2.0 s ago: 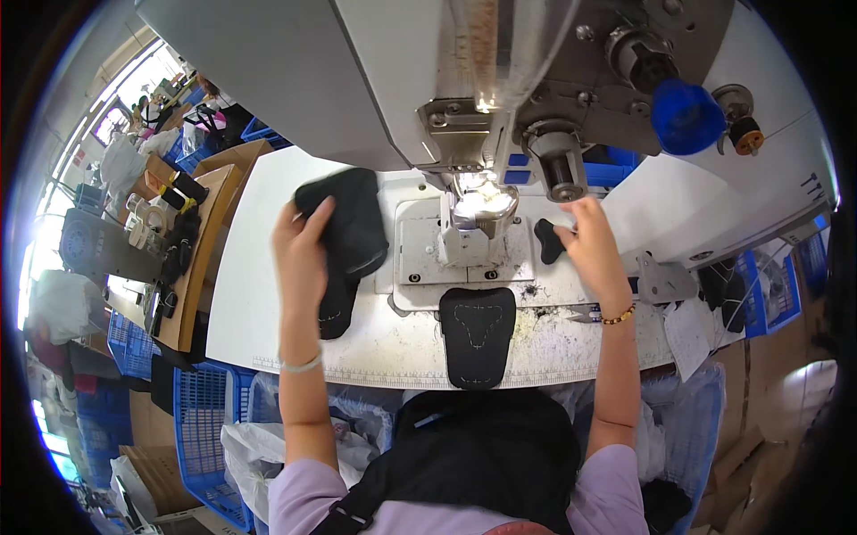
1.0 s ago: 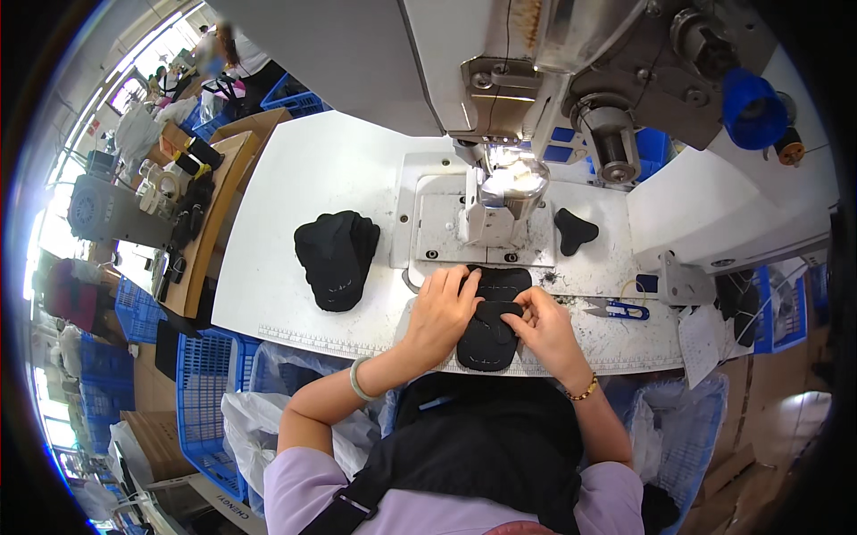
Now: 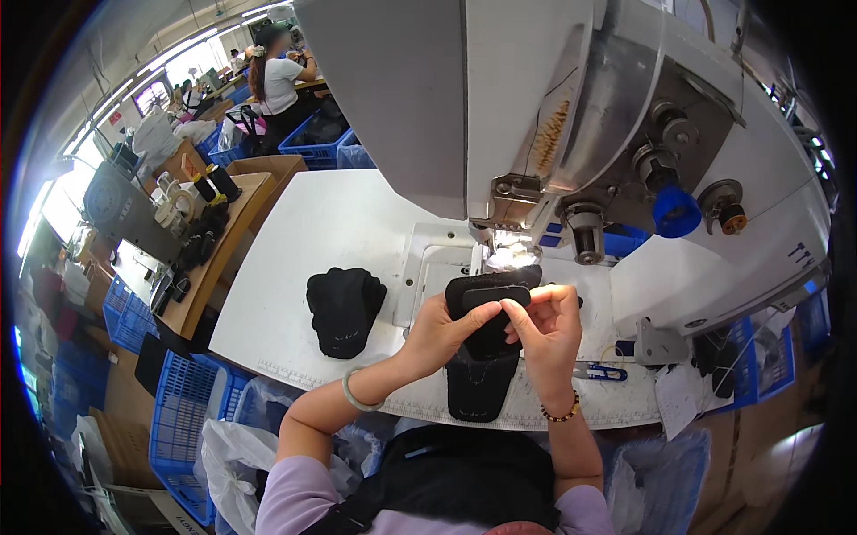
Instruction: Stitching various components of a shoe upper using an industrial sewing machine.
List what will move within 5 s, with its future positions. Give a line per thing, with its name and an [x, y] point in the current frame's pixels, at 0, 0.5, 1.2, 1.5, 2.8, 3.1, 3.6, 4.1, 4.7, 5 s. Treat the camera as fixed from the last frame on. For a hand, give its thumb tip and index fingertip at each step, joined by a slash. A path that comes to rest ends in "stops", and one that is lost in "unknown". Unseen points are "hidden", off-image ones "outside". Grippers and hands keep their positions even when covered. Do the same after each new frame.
black mesh shoe tongue panel: [491, 313] [484, 312] [475, 286] [471, 294] [484, 285] [483, 290] [484, 280] [483, 270] stops
small black Y-shaped patch: [494, 301] [486, 297] [472, 269] [463, 276] [487, 267] [486, 270] [484, 261] [479, 255] [455, 260] [458, 265]
left hand: [493, 305]/[499, 301] [482, 294]/[490, 300] [457, 251]/[468, 254] [449, 257]/[460, 266] [481, 254]/[487, 256] [481, 257]/[485, 251] [476, 246]/[483, 238] [478, 238]/[482, 245] [479, 250]/[486, 242] [456, 257]/[465, 258]
right hand: [507, 303]/[534, 299] [525, 324]/[524, 314] [496, 305]/[489, 279] [492, 316]/[480, 289] [508, 304]/[496, 277] [501, 309]/[495, 277] [523, 306]/[503, 273] [536, 298]/[515, 277] [548, 279]/[551, 264] [548, 262]/[553, 256]

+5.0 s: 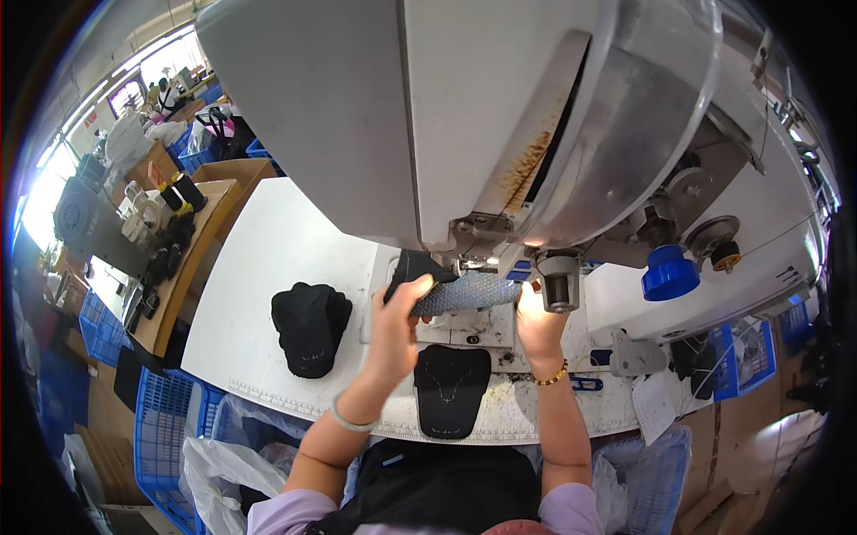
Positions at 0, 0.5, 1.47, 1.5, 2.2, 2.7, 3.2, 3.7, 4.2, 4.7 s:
small black Y-shaped patch: [422, 283] [428, 290] [440, 296] [437, 296] [468, 305] [464, 292] [457, 283] [461, 284] [467, 281] hidden
left hand: [418, 279]/[428, 278] [435, 276]/[442, 266] [397, 307]/[403, 301] [385, 306]/[394, 291] [443, 322]/[457, 310] [435, 304]/[452, 290] [428, 281]/[442, 270] [428, 285]/[441, 273] [424, 295]/[442, 284] [421, 301]/[440, 279]
right hand: [518, 277]/[523, 270] [531, 283]/[541, 272] [483, 324]/[480, 311] [483, 322]/[478, 310] [497, 328]/[485, 321] [485, 318]/[474, 308] [469, 311]/[465, 295] [468, 312]/[465, 298] [469, 314]/[468, 301] [472, 307]/[473, 295]

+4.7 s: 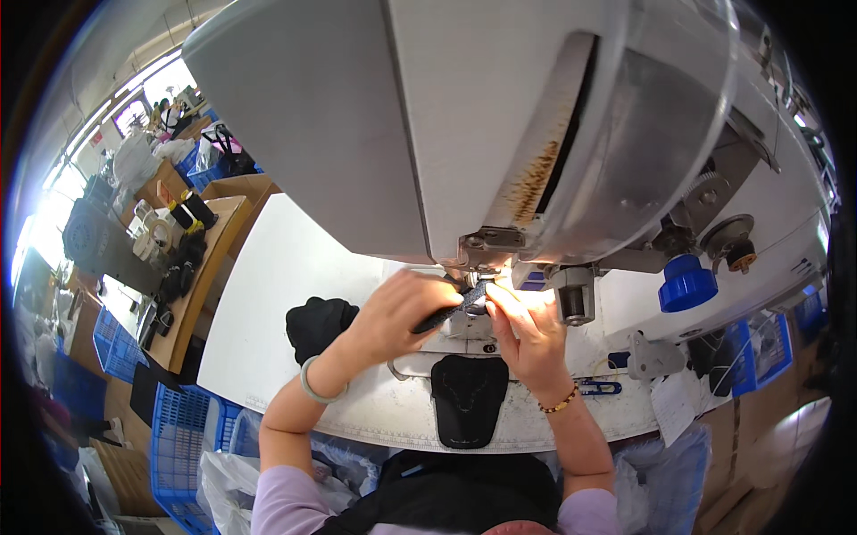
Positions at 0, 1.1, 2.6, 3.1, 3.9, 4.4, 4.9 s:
black mesh shoe tongue panel: [462, 302] [475, 318] [440, 304] [442, 307] [450, 321] [464, 318] [480, 325]
small black Y-shaped patch: hidden [474, 306] [453, 287] [454, 288] [458, 302] [457, 308] [463, 310]
left hand: [435, 313]/[453, 290] [436, 319]/[460, 291] [448, 271]/[462, 257] [450, 276]/[458, 264] [446, 290]/[455, 280] [453, 301]/[459, 285] [472, 313]/[471, 297]
right hand: [487, 317]/[487, 304] [497, 334]/[487, 326] [491, 311]/[488, 295] [492, 313]/[491, 295] [483, 334]/[466, 319] [499, 332]/[497, 317] [513, 332]/[519, 316]

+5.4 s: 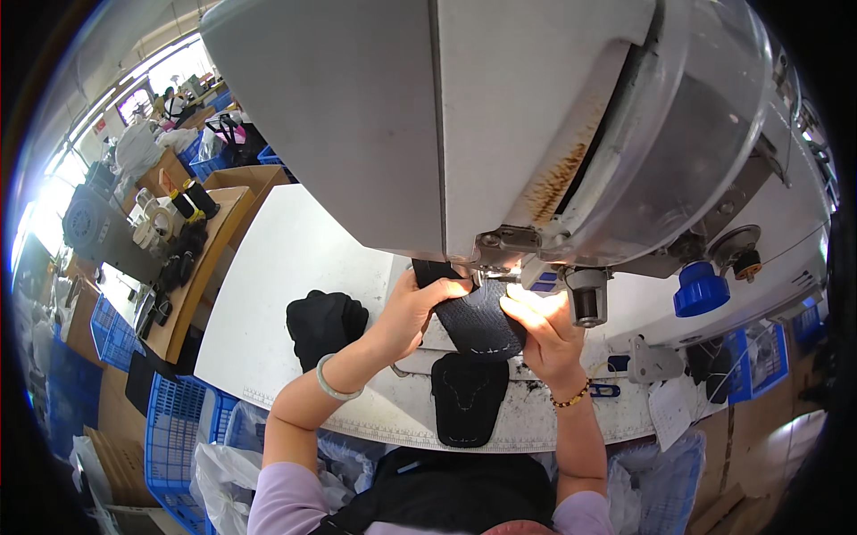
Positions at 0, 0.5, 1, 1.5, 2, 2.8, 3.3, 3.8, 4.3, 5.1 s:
black mesh shoe tongue panel: [471, 310] [473, 309] [347, 290] [320, 336] stops
small black Y-shaped patch: [465, 288] [461, 289] [352, 284] [317, 322] stops
black mesh shoe tongue panel: [469, 399] [469, 399] [469, 399] [469, 399] [461, 401] [475, 356] [481, 358] [457, 328] [470, 312] [467, 317]
small black Y-shaped patch: [562, 327] [562, 327] [562, 327] [531, 333] [452, 406] [478, 376] [485, 380] [457, 341] [470, 302] [464, 296]
left hand: [458, 286]/[463, 274] [448, 283]/[461, 276] [336, 281]/[341, 284] [450, 381]/[447, 354] [460, 368]/[455, 363] [475, 341]/[482, 341] [478, 330]/[486, 333] [441, 285]/[453, 288] [456, 259]/[467, 265] [457, 280]/[467, 283]
right hand: [527, 323]/[509, 309] [543, 315]/[534, 304] [569, 312]/[574, 298] [553, 330]/[559, 321] [478, 392]/[485, 384] [497, 340]/[520, 321] [504, 370]/[503, 366] [492, 340]/[477, 316] [478, 332]/[485, 299] [487, 332]/[481, 305]

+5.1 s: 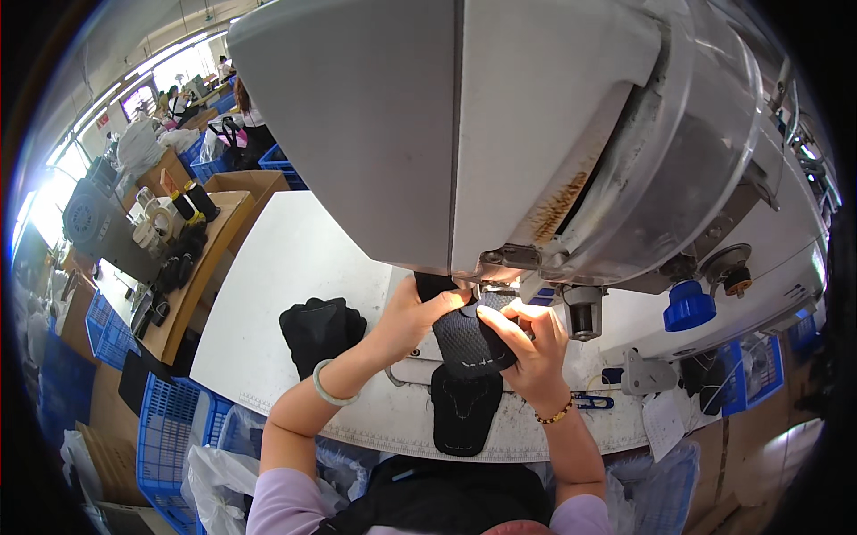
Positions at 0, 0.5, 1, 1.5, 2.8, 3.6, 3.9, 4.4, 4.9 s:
black mesh shoe tongue panel: [467, 326] [469, 318] [472, 313] [472, 308] [469, 307] [466, 320] [465, 317] [475, 319] [484, 319]
small black Y-shaped patch: [470, 305] [467, 297] [464, 295] [462, 293] [442, 307] [466, 321] [465, 319] [478, 322] [488, 323]
left hand: [459, 290]/[468, 293] [457, 285]/[468, 284] [455, 291]/[465, 290] [457, 287]/[465, 286] [450, 288]/[457, 278] [462, 318]/[465, 312] [457, 313]/[465, 314] [457, 336]/[476, 319] [461, 337]/[480, 317]
right hand: [486, 342]/[482, 315] [506, 340]/[489, 313] [530, 334]/[514, 317] [525, 328]/[526, 308] [548, 299]/[555, 286] [542, 316]/[550, 296] [494, 344]/[502, 326] [505, 340]/[502, 329] [515, 338]/[512, 336]

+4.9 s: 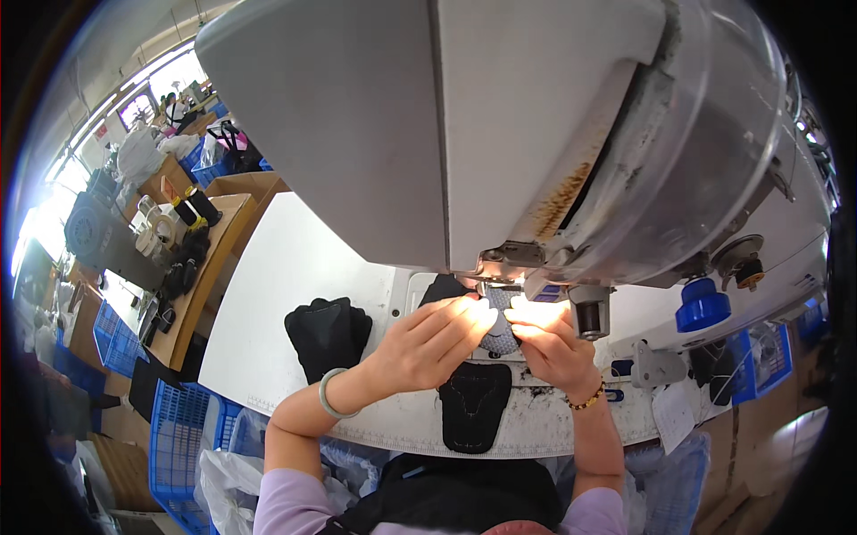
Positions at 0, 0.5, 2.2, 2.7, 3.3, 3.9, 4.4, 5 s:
black mesh shoe tongue panel: [489, 316] [483, 310] [485, 303] [457, 317] [487, 326] [481, 317] [477, 302] [447, 294]
small black Y-shaped patch: [493, 320] [485, 303] [484, 298] [449, 314] [488, 325] [480, 307] [482, 294] [468, 291]
left hand: [466, 334]/[484, 314] [451, 314]/[473, 299] [450, 314]/[463, 302] [434, 319]/[469, 293] [458, 342]/[473, 310] [455, 315]/[467, 295] [449, 301]/[458, 282] [456, 264]/[463, 254]
right hand: [521, 334]/[518, 332] [496, 338]/[490, 329] [496, 326]/[497, 312] [500, 320]/[503, 301] [501, 352]/[502, 349] [502, 337]/[494, 329] [496, 327]/[496, 313] [495, 323]/[496, 311]

